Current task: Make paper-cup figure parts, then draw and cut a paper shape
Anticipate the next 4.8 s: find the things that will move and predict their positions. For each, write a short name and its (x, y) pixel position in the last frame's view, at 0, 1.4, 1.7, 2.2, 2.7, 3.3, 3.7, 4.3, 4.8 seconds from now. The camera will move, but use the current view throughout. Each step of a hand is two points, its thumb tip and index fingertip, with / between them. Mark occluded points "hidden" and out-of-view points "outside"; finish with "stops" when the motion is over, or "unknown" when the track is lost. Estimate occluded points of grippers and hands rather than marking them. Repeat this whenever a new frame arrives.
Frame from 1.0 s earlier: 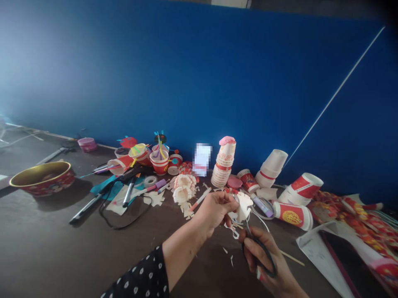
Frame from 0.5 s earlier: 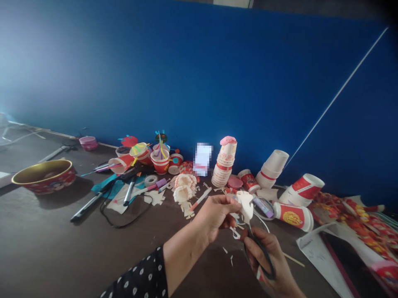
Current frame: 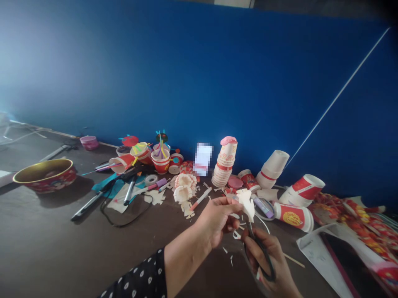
black-handled scissors: (255, 243) (251, 237) (253, 234) (247, 235) (248, 233) (250, 234) (251, 235) (247, 234) (260, 225)
white and red paper-cup cutout: (246, 203) (246, 203) (244, 204) (236, 202) stops
left hand: (242, 205)/(237, 207) (243, 206)/(236, 207) (239, 203)/(233, 203) (231, 200)/(229, 198) (232, 197)/(228, 199) (233, 199)/(227, 197) (229, 202)/(227, 200) (226, 203)/(227, 202) (230, 207)/(232, 204)
right hand: (244, 237)/(241, 241) (239, 231)/(238, 236) (243, 228)/(241, 234) (238, 239)/(236, 243) (245, 235)/(238, 241) (250, 233)/(242, 241) (250, 235)/(243, 245) (244, 236)/(242, 248) (250, 223)/(247, 225)

